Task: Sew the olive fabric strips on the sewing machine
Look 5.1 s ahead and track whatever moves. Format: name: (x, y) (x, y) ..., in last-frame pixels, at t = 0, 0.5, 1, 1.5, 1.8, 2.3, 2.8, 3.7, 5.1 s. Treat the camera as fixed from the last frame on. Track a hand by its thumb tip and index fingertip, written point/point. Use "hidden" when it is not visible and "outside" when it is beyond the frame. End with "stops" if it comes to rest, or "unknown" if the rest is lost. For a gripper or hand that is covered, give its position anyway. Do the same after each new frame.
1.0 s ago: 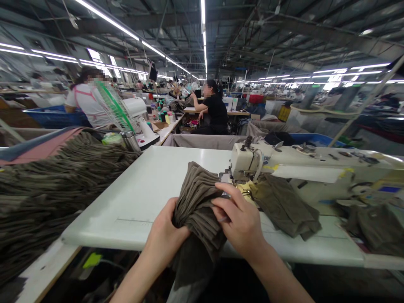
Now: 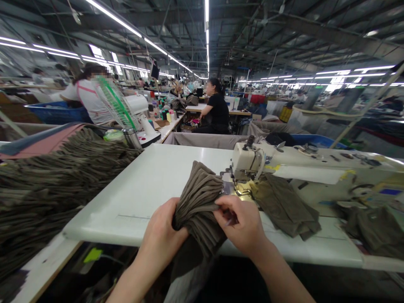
stack of olive fabric pieces: (200, 209) (200, 209) (202, 210) (200, 209) (200, 209) (202, 212) (203, 214) (202, 213) (199, 220)
left hand: (183, 222)/(186, 207) (184, 222)/(186, 207) (184, 225)/(188, 208) (184, 221)/(186, 206) (183, 223)/(186, 207) (184, 224)/(187, 210) (181, 225)/(188, 209) (180, 222)/(187, 207) (170, 222)/(192, 191)
right hand: (217, 209)/(215, 205) (217, 211)/(210, 210) (217, 203)/(217, 195) (217, 207)/(213, 209) (212, 210)/(215, 210) (222, 201)/(218, 199) (218, 201)/(219, 188) (215, 215)/(222, 187) (208, 191)/(212, 190)

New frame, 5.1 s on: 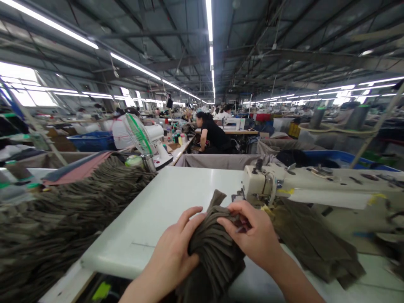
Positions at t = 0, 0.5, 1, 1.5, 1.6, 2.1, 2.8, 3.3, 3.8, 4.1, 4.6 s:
stack of olive fabric pieces: (213, 248) (201, 240) (189, 247) (180, 236) (179, 235) (177, 236) (186, 243) (185, 239) stops
olive fabric cuff piece: (217, 200) (200, 202) (189, 214) (199, 189) (208, 189) (211, 198) stops
left hand: (184, 249)/(205, 216) (176, 250)/(193, 218) (167, 261)/(182, 228) (165, 254)/(162, 227) (166, 242)/(158, 219) (174, 229)/(166, 215) (185, 236)/(176, 218) (179, 235)/(170, 215) stops
right hand: (221, 216)/(225, 215) (205, 218)/(207, 216) (187, 213)/(196, 212) (207, 180)/(207, 182) (215, 178)/(213, 178) (189, 233)/(185, 232) (201, 228)/(194, 224) (199, 246)/(200, 246) (203, 241)/(198, 243) (202, 240)/(196, 237) (203, 241)/(196, 242)

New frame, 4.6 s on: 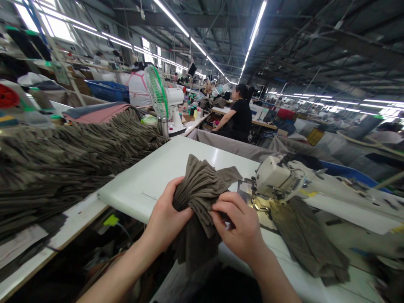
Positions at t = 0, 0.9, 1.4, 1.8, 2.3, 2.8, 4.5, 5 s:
stack of olive fabric pieces: (198, 202) (199, 206) (196, 207) (191, 208) (185, 209) (170, 209) (160, 198) (160, 198)
small bundle of olive fabric pieces: hidden hidden hidden (202, 229) (202, 226) (200, 218) (185, 195) (194, 223)
left hand: (192, 203)/(187, 180) (193, 206)/(187, 183) (188, 205)/(185, 179) (191, 207)/(188, 183) (192, 194)/(194, 182) (186, 174)/(184, 184) (174, 169)/(178, 164) (183, 209)/(200, 190)
right hand: (217, 212)/(211, 211) (223, 204)/(220, 195) (208, 219)/(210, 200) (210, 214)/(205, 201) (208, 208)/(204, 202) (210, 197)/(205, 193) (208, 199)/(214, 197) unknown

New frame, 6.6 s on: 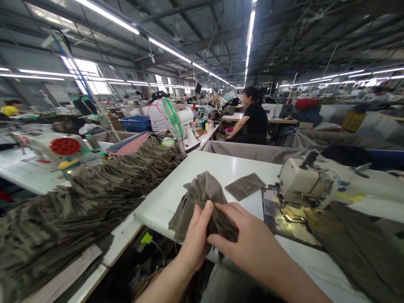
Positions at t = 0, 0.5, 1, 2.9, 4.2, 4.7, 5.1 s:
stack of olive fabric pieces: (183, 215) (183, 215) (183, 215) (183, 215) (183, 215) (183, 215) (196, 213)
small bundle of olive fabric pieces: (213, 206) (228, 215) (215, 203) hidden (165, 155) hidden hidden
left hand: (209, 200)/(213, 196) (243, 230)/(230, 201) (224, 210)/(216, 191) unknown
right hand: (218, 226)/(215, 205) (230, 209)/(226, 205) (258, 187)/(262, 206) unknown

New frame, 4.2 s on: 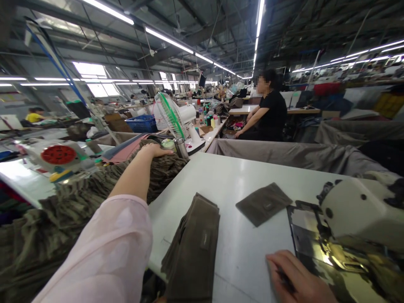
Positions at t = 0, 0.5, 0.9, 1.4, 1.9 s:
stack of olive fabric pieces: (194, 248) (194, 248) (199, 249) (222, 266) outside
left hand: (173, 154)/(161, 150) (197, 182)/(184, 182) (207, 253)/(190, 237) (221, 271)/(206, 245) outside/(224, 271)

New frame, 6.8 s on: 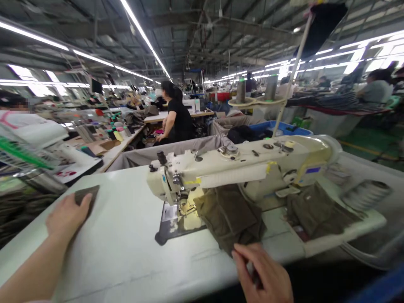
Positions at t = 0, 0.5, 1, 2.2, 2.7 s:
olive fabric cuff piece: (83, 200) (79, 211) stops
olive fabric strip with label: hidden (226, 215) (205, 238) (157, 278) (158, 279)
left hand: (92, 195)/(80, 194) (111, 217)/(102, 197) (192, 288)/(195, 244) (149, 244)/(154, 236) (150, 242)/(152, 240)
right hand: (238, 258)/(234, 252) (238, 236)/(236, 229) (200, 280)/(187, 262) (186, 299)/(193, 297) (189, 298)/(193, 289)

